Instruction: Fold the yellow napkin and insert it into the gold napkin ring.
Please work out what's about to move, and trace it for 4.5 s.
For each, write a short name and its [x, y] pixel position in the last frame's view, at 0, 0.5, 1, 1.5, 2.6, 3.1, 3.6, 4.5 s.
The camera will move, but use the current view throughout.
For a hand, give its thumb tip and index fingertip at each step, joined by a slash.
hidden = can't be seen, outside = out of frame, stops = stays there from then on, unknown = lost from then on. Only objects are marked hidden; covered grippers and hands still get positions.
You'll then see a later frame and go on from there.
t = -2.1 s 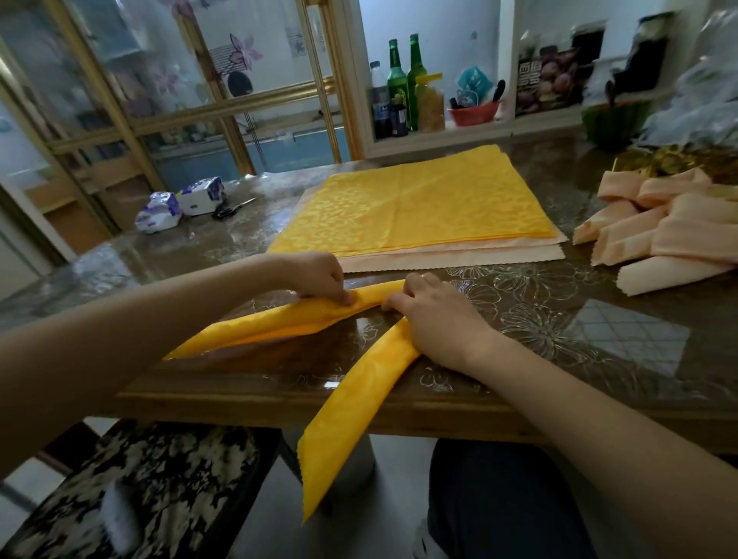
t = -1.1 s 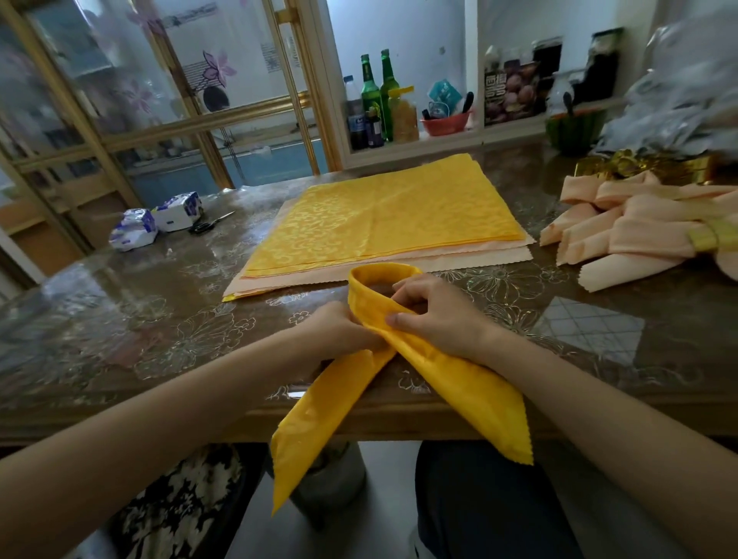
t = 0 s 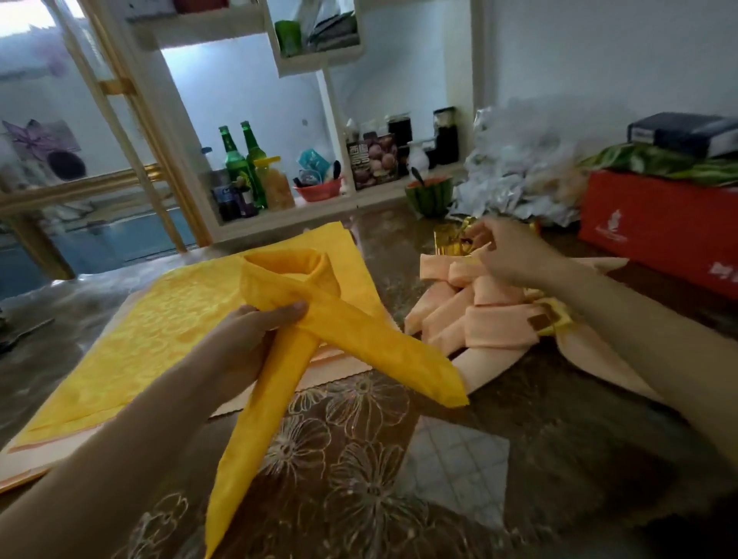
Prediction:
yellow cloth napkin: [297, 309] [280, 323] [268, 333] [257, 328] [253, 326] [298, 331] [286, 327] [276, 327]
gold napkin ring: hidden hidden [315, 285] [307, 341] [309, 333] [286, 324] [272, 327] [265, 325]
right hand: [483, 249]/[468, 229] [450, 241]/[453, 234] [311, 285]/[312, 287] [301, 337]/[306, 344] [304, 331]/[307, 337] [304, 312]/[307, 319] [314, 311]/[290, 303] [269, 314]/[269, 319]

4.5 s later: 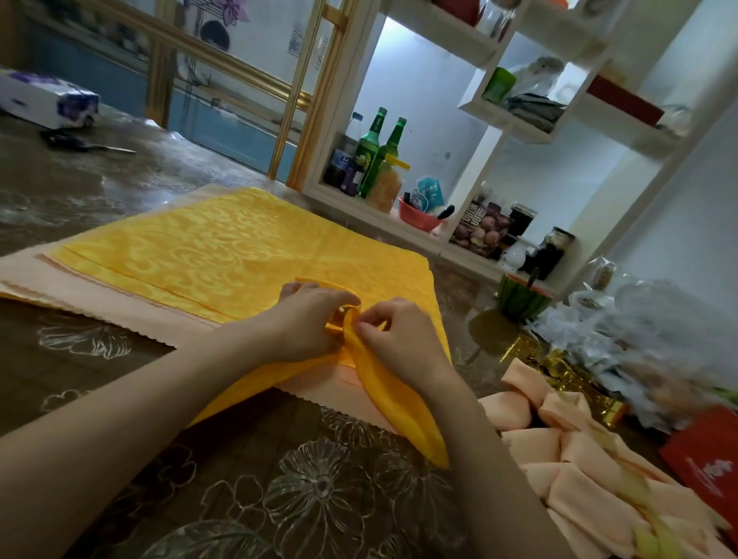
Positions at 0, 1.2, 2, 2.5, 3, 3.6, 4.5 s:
yellow cloth napkin: [349, 332] [325, 331] [377, 333] [373, 306] [396, 282] [386, 284] [397, 297]
gold napkin ring: [338, 322] [352, 335] [373, 323] [346, 297] [392, 268] [379, 279] [395, 280]
left hand: [342, 333]/[364, 291] [338, 321]/[340, 317] [382, 348]/[410, 299] [355, 315]/[381, 268] [385, 246]/[360, 246] [364, 253]/[369, 227] [390, 266]/[378, 289]
right hand: [357, 318]/[349, 320] [336, 331]/[335, 331] [377, 321]/[367, 331] [407, 296]/[404, 293] [409, 284]/[387, 293] [405, 289]/[392, 289] [409, 307]/[403, 292]

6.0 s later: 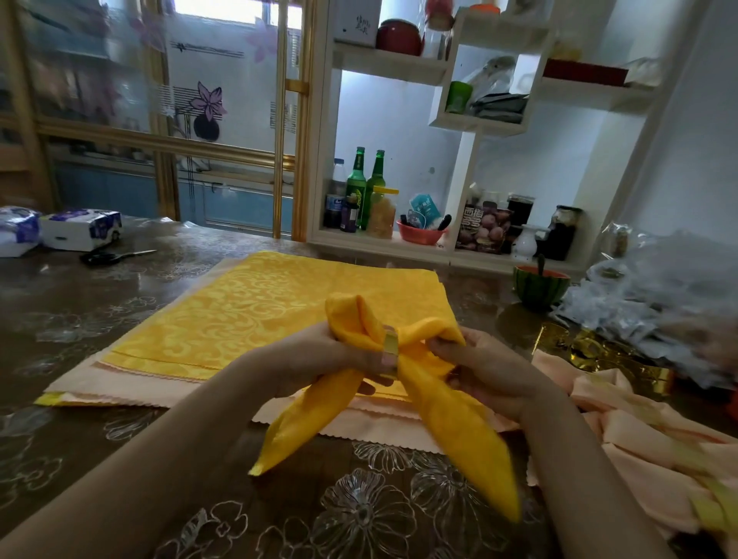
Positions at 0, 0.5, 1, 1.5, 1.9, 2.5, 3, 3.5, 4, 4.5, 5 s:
yellow cloth napkin: [392, 352] [367, 324] [370, 323] [369, 321] [382, 322] [363, 319] [371, 315] [379, 333] [432, 317] [516, 333] [544, 342]
gold napkin ring: [390, 352] [366, 317] [375, 311] [380, 320] [395, 314] [361, 311] [362, 305] [386, 327] [445, 309] [525, 325] hidden
left hand: [396, 361]/[406, 344] [379, 319]/[386, 317] [379, 314]/[395, 318] [379, 321]/[394, 318] [394, 321]/[406, 320] [384, 313]/[391, 324] [362, 299]/[370, 306] [382, 325]/[379, 318] [378, 316]/[377, 331] [364, 342]/[371, 337] [381, 388]/[382, 362]
right hand: [422, 343]/[414, 340] [389, 310]/[388, 342] [347, 349]/[374, 324] [377, 353]/[389, 331] [383, 329]/[398, 326] [363, 341]/[373, 348] [397, 303]/[392, 325] [386, 324]/[379, 333] [450, 307]/[442, 311] [517, 331]/[528, 334] [493, 329]/[486, 328]

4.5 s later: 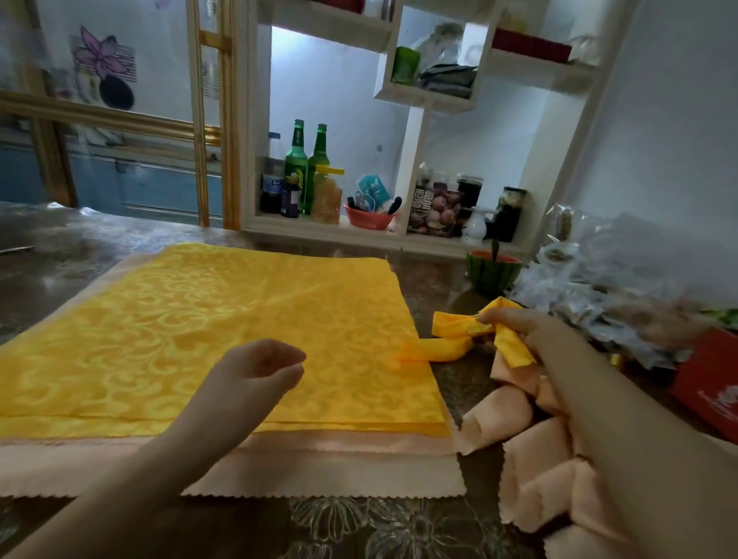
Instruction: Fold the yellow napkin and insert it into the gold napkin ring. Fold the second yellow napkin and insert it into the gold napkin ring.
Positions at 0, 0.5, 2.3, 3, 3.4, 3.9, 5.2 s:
yellow cloth napkin: [475, 328] [507, 340] [499, 334] stops
gold napkin ring: [484, 319] hidden [495, 336] stops
yellow cloth napkin: [236, 328] [236, 328] [144, 501] [124, 514] outside [193, 541] outside
left hand: [302, 364]/[312, 356] [327, 417]/[329, 381] outside outside unknown
right hand: [476, 325]/[486, 327] [455, 333]/[446, 330] [265, 433]/[284, 391] [370, 536]/[302, 491] outside [410, 526]/[443, 515] outside

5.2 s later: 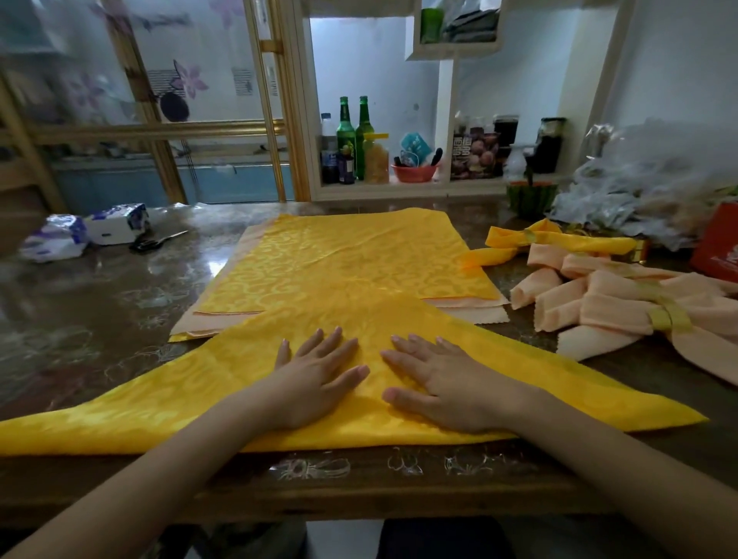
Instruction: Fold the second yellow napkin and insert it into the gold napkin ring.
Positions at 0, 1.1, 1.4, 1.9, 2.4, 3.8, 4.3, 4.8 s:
yellow cloth napkin: [363, 375] [333, 381] [333, 377] [346, 386] [346, 374] [352, 398] stops
left hand: [366, 370]/[359, 335] [208, 354]/[196, 365] [214, 351]/[208, 356] [304, 293]/[298, 302] [311, 282]/[313, 284] [331, 306]/[326, 294] [332, 290]/[333, 295] [333, 310]/[329, 310]
right hand: [383, 391]/[376, 345] [420, 315]/[438, 316] [427, 316]/[439, 315] [379, 286]/[387, 289] [377, 282]/[378, 286] [352, 302]/[352, 291] [365, 295]/[357, 293] [354, 300]/[356, 307]

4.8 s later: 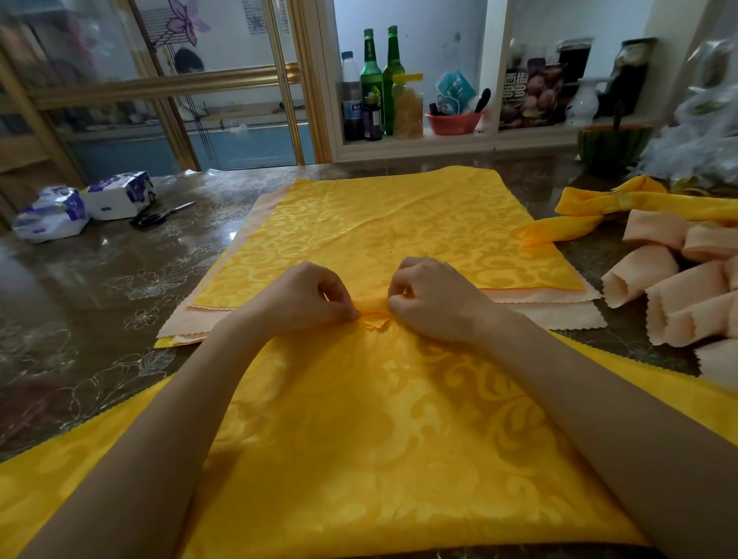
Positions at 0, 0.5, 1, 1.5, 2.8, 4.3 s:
left hand: [358, 307]/[353, 307] [339, 311]/[346, 303] [365, 321]/[351, 317] [346, 319]/[365, 309] [372, 331]/[361, 323] [353, 341]/[345, 315]
right hand: [386, 294]/[388, 302] [398, 297]/[388, 290] [404, 301]/[384, 303] [391, 314]/[392, 307] [384, 325]/[397, 326] [374, 372]/[375, 326]

